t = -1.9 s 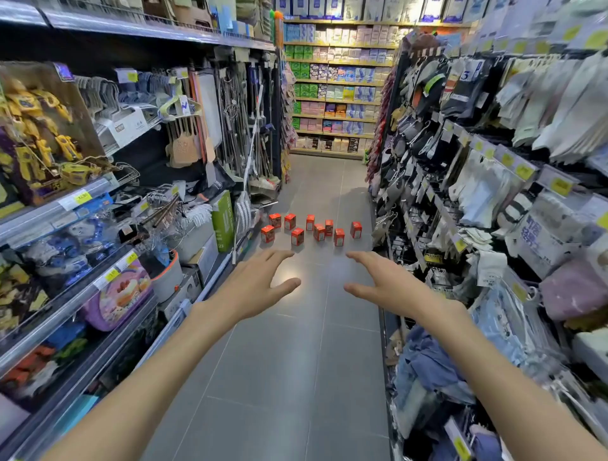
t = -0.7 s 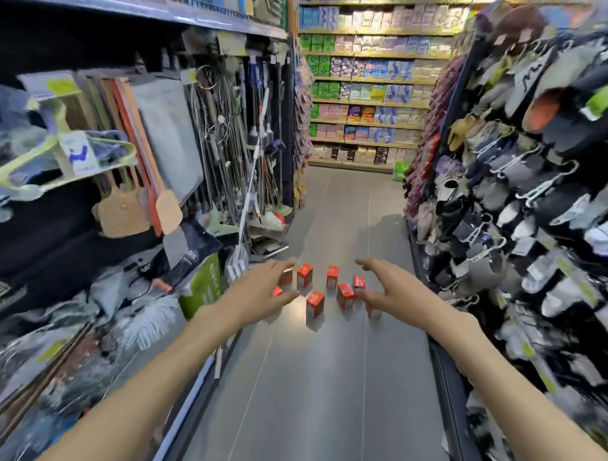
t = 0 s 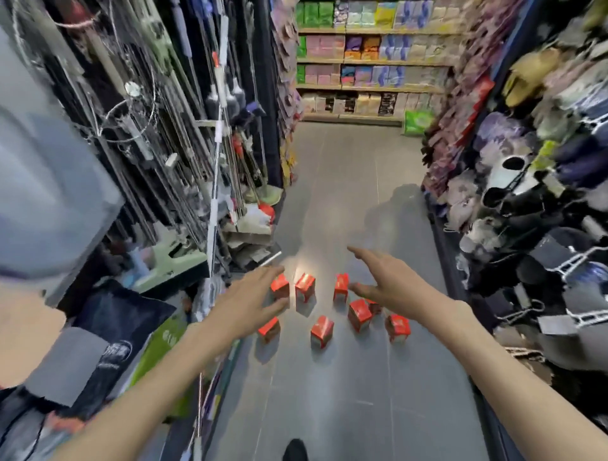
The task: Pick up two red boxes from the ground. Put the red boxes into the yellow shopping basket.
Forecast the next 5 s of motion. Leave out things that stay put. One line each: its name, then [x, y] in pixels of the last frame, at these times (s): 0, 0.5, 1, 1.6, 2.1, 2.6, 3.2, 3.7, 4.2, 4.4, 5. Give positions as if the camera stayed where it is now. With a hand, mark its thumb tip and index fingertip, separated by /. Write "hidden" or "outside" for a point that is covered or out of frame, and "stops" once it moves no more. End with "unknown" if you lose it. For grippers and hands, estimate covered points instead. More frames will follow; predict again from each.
red carton box: [269, 329] [269, 329] [269, 329] [274, 320] [282, 320] [283, 303] [264, 224] [173, 341] hidden hidden hidden
red carton box: [322, 331] [322, 331] [322, 331] [322, 331] [319, 335] [322, 309] [305, 206] [201, 260] hidden hidden hidden
left hand: [288, 298]/[282, 265] [297, 241]/[294, 227] [283, 294]/[275, 279] [274, 327]/[268, 316] [283, 325]/[278, 310] [284, 306]/[277, 294] [269, 228]/[250, 210] [191, 341]/[132, 342] unknown
right hand: [349, 283]/[350, 244] [341, 236]/[338, 216] [318, 271]/[314, 256] [315, 310]/[310, 294] [331, 326]/[312, 318] [324, 307]/[320, 294] [305, 204]/[305, 191] [215, 261]/[179, 238] unknown

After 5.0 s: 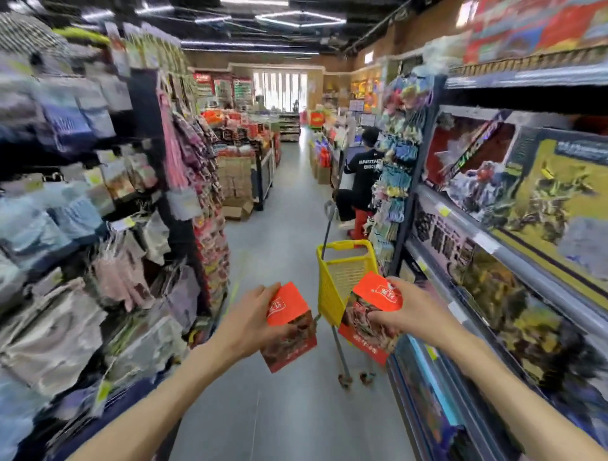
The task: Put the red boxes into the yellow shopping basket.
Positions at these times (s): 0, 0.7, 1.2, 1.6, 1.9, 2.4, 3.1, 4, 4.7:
red carton box: [289, 327] [310, 212] [355, 210] [371, 241] [368, 268] [366, 291] [364, 294] [366, 289] hidden
red carton box: [371, 317] [340, 200] [375, 197] [384, 223] [382, 250] [372, 276] [370, 286] [370, 288] [359, 240]
left hand: [298, 325]/[280, 281] [315, 211]/[314, 198] [355, 212]/[363, 202] [368, 244]/[375, 242] [361, 268]/[373, 265] [357, 292]/[372, 288] [356, 294]/[371, 291] [359, 291]/[372, 285] [387, 259]/[407, 255]
right hand: [369, 318]/[379, 296] [339, 199]/[348, 190] [373, 203]/[385, 200] [380, 233]/[402, 234] [373, 261]/[395, 265] [362, 287]/[381, 287] [362, 297]/[377, 295] [362, 301]/[378, 297] [386, 257]/[411, 261]

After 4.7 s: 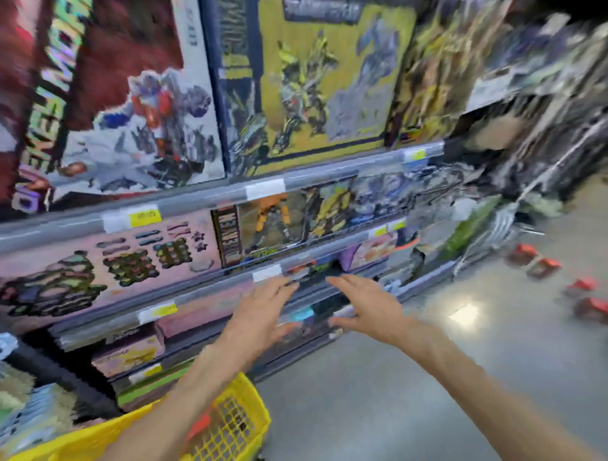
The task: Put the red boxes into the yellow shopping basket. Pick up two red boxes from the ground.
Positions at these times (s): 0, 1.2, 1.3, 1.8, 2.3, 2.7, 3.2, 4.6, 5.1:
left hand: [298, 326]/[294, 286] outside outside outside outside outside outside/[607, 189] [531, 249]/[532, 241] [532, 247]/[530, 241]
right hand: [327, 317]/[329, 275] outside outside outside outside outside outside [565, 264]/[554, 252] [564, 258]/[559, 252]

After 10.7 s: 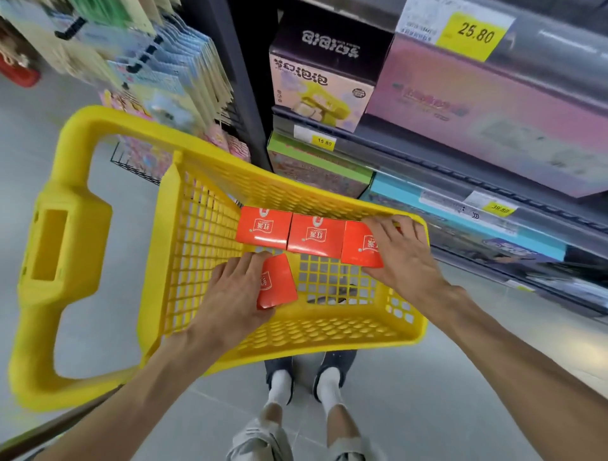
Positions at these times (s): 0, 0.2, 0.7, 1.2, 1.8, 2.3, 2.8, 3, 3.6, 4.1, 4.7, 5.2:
red carton box: [275, 281] [273, 280] [276, 269] [272, 260] [254, 247] stops
red carton box: [363, 244] [358, 248] [356, 239] [360, 235] [378, 230] stops
left hand: [279, 308]/[270, 253] [275, 305]/[268, 253] [270, 294]/[269, 247] [252, 277]/[265, 239] [328, 276]/[329, 235] unknown
right hand: [362, 272]/[370, 222] [359, 274]/[365, 228] [361, 267]/[363, 216] [365, 266]/[366, 220] [422, 278]/[430, 224] unknown

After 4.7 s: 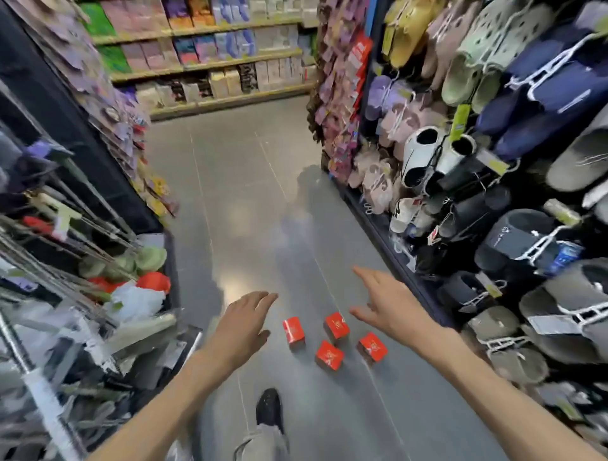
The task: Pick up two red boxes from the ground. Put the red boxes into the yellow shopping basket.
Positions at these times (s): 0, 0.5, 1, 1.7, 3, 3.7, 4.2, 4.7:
red carton box: [294, 332] [294, 332] [294, 333] [278, 346] [442, 294] hidden hidden hidden
red carton box: [329, 356] [329, 356] [329, 356] [326, 355] [576, 391] hidden hidden hidden
left hand: [264, 336]/[274, 297] [267, 315]/[288, 291] [287, 334]/[305, 324] [277, 346]/[281, 325] [439, 310]/[468, 272] unknown
right hand: [351, 310]/[357, 269] [331, 313]/[337, 294] [321, 353]/[331, 335] [320, 359]/[332, 337] [578, 369]/outside unknown

